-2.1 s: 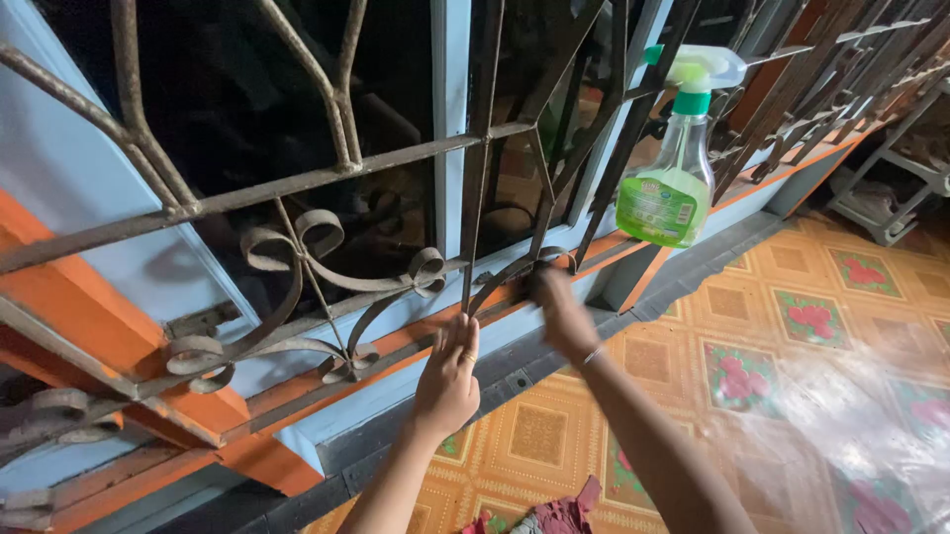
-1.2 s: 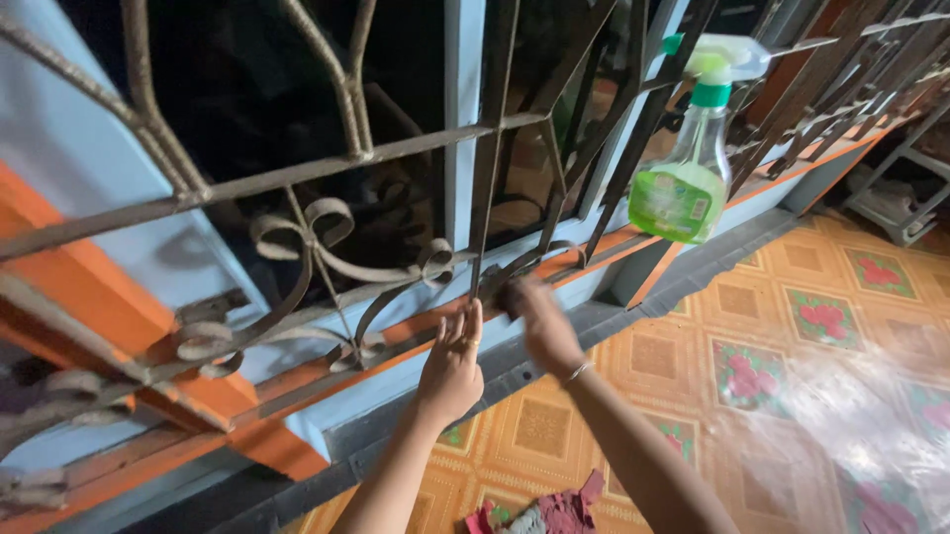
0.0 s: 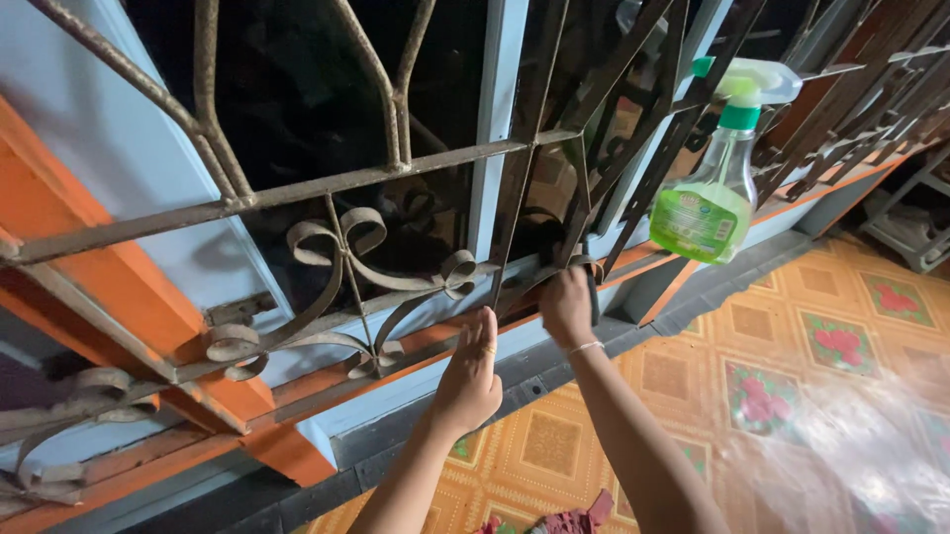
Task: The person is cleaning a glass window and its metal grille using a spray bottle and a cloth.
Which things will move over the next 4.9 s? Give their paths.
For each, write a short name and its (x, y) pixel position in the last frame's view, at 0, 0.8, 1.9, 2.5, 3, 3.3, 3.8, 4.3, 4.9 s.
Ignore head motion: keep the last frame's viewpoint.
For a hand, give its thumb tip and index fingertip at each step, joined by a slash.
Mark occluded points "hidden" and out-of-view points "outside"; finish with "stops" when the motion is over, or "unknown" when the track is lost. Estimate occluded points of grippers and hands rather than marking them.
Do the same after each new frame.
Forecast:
black cloth: (586, 285) (593, 281) (568, 295) (613, 271) (605, 282) (623, 263) (627, 307) (610, 377) (572, 377)
left hand: (489, 368)/(485, 311) (490, 365)/(487, 308) (529, 327)/(531, 278) (583, 302)/(593, 259) (584, 298)/(588, 258) (582, 304)/(589, 259) (604, 346)/(601, 295) (622, 388)/(615, 365) (556, 373)/(566, 359)
right hand: (549, 297)/(549, 293) (562, 297)/(556, 285) (574, 309)/(576, 280) (611, 289)/(601, 265) (606, 290)/(594, 269) (634, 277)/(629, 245) (646, 307)/(661, 274) (624, 356)/(621, 327) (571, 421)/(589, 382)

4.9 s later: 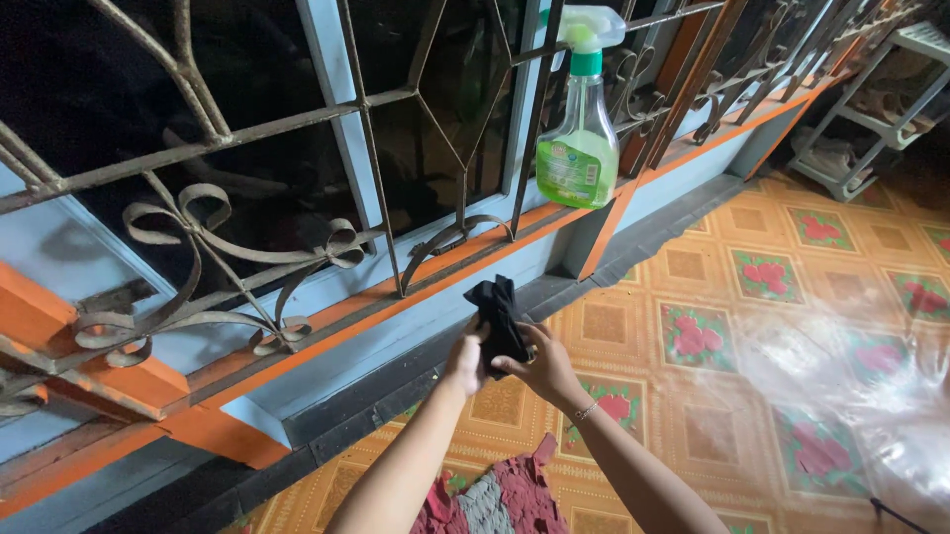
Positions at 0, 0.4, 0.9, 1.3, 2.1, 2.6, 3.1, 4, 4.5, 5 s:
black cloth: (499, 322) (500, 343) (515, 331) (514, 347) (526, 297) (558, 317) (528, 325) (534, 339) (530, 339) (468, 234)
left hand: (486, 320)/(496, 306) (510, 351)/(508, 332) (437, 330)/(437, 309) (454, 322)/(454, 296) (501, 282)/(506, 257) (509, 329)/(521, 332) (497, 310)/(506, 306) (498, 316)/(528, 326) (518, 316)/(508, 296) (415, 254)/(417, 212)
right hand: (496, 361)/(514, 324) (514, 354)/(514, 344) (628, 317)/(628, 314) (622, 337)/(634, 320) (558, 322)/(551, 305) (601, 280)/(569, 274) (581, 324)/(557, 301) (540, 322)/(531, 312) (542, 318)/(522, 320) (474, 259)/(472, 224)

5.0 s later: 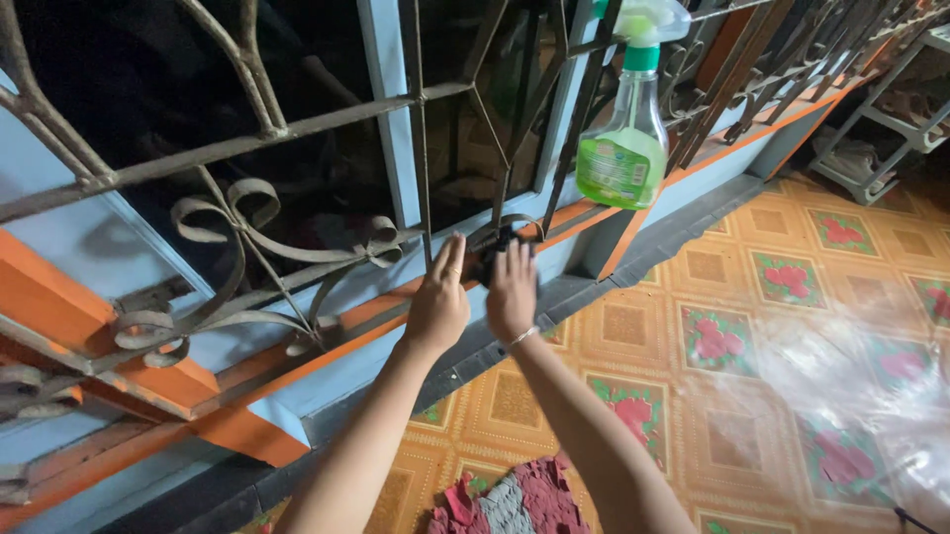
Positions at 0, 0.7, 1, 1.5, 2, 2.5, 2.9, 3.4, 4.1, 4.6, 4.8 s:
black cloth: (500, 252) (474, 282) (492, 283) (488, 280) (480, 271) (512, 251) (489, 268) (508, 250) (454, 297) (487, 270) (462, 271)
left hand: (451, 276)/(455, 233) (451, 288)/(461, 247) (451, 285)/(462, 248) (447, 290)/(461, 248) (447, 290)/(461, 249) (445, 290)/(460, 249) (449, 293)/(462, 250) (429, 307)/(443, 273) (423, 333)/(426, 288) stops
right hand: (505, 278)/(505, 242) (479, 290)/(458, 263) (460, 302)/(450, 273) (454, 309)/(446, 274) (480, 293)/(461, 270) (513, 266)/(507, 238) (484, 287)/(475, 268) (504, 274)/(496, 245) (465, 311)/(442, 285) (503, 288)/(481, 251) (491, 301)/(468, 260)

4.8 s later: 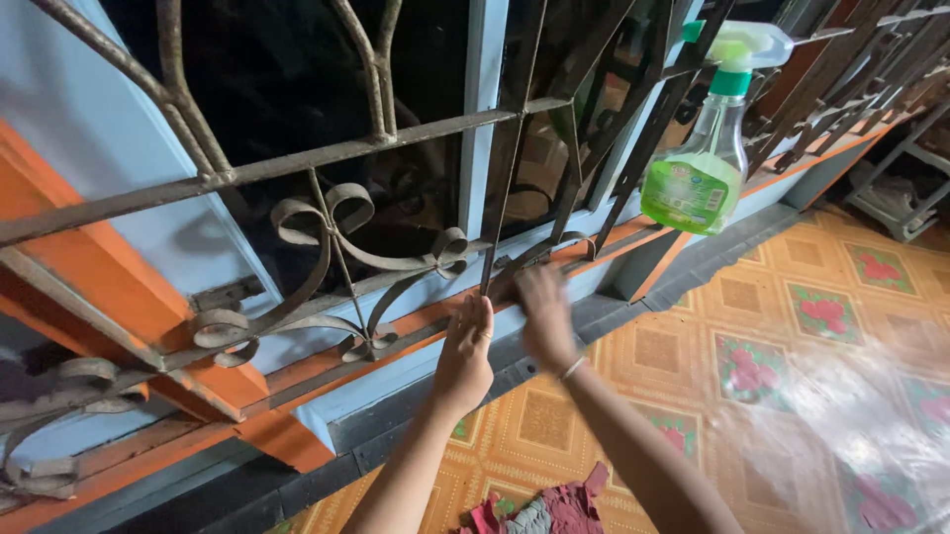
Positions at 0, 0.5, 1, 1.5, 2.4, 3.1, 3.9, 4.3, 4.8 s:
black cloth: (514, 285) (554, 278) (553, 265) (538, 253) (531, 256) (564, 251) (572, 264) (565, 261) (535, 243)
right hand: (540, 317)/(522, 274) (557, 273)/(567, 245) (551, 278)/(550, 257) (532, 281)/(522, 242) (502, 294)/(496, 260) (550, 255)/(559, 224) (528, 258)/(546, 222) (539, 233)/(562, 215) (515, 259)/(502, 229)

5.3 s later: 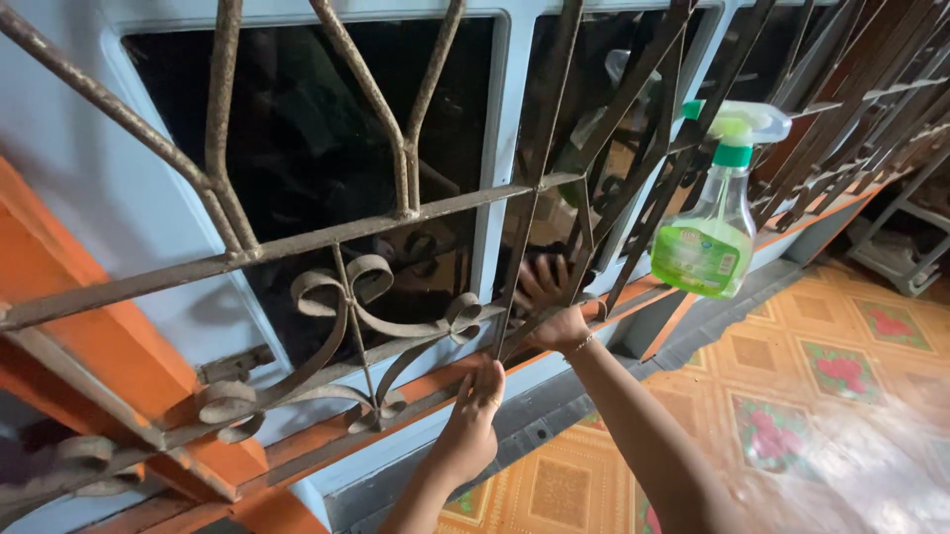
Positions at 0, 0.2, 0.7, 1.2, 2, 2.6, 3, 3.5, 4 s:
black cloth: (552, 267) (569, 261) (564, 317) (614, 201) (617, 136) (571, 181) (613, 130) (627, 97) (628, 99)
left hand: (483, 411)/(500, 359) (482, 408)/(500, 356) (519, 393)/(515, 337) (566, 338)/(578, 295) (574, 331)/(546, 282) stops
right hand: (518, 304)/(528, 257) (545, 265)/(588, 242) (566, 334)/(551, 310) (628, 210)/(645, 181) (554, 185)/(582, 129) (575, 156)/(609, 119) (599, 140)/(650, 98) (602, 122)/(667, 76) (599, 130)/(655, 78)

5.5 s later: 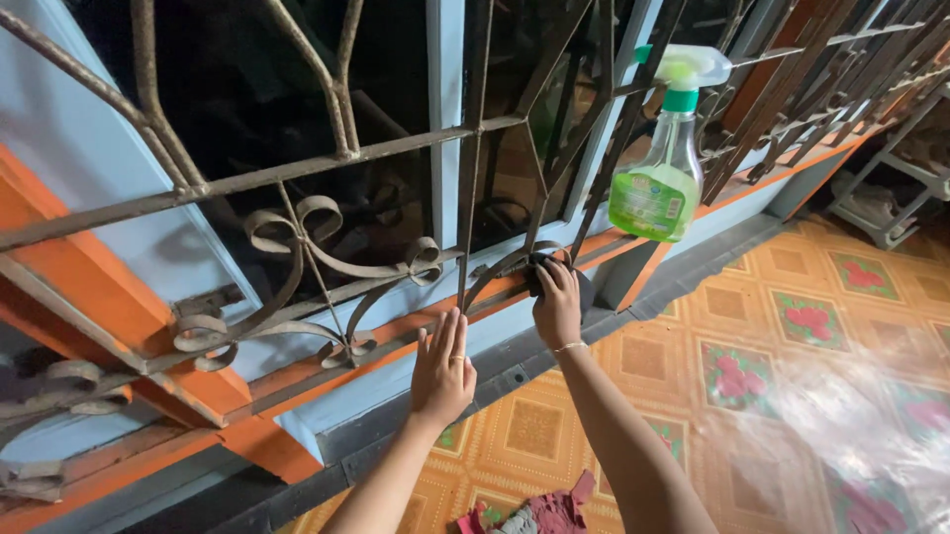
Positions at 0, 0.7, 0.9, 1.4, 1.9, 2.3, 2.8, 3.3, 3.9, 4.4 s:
black cloth: (546, 273) (511, 307) (554, 278) (524, 376) (580, 374) (581, 210) (569, 238) stops
spray bottle of green cleaner: (663, 156) (663, 156) (663, 156) (663, 156) (663, 156) (663, 156) (663, 156) (664, 158) (697, 119) (608, 321)
left hand: (467, 358)/(462, 316) (465, 359)/(456, 318) (463, 362)/(455, 318) (485, 368)/(476, 324) (557, 359)/(557, 319) (558, 311)/(549, 266) (628, 239)/(613, 194) (624, 183)/(629, 185) (637, 170)/(647, 162) (576, 301)/(575, 313)
right hand: (542, 287)/(537, 265) (491, 331)/(475, 306) (549, 294)/(533, 269) (537, 389)/(524, 371) (577, 374)/(566, 358) (569, 253)/(573, 219) (660, 200)/(678, 169) (651, 158)/(687, 133) (677, 121)/(726, 95) (601, 280)/(612, 260)

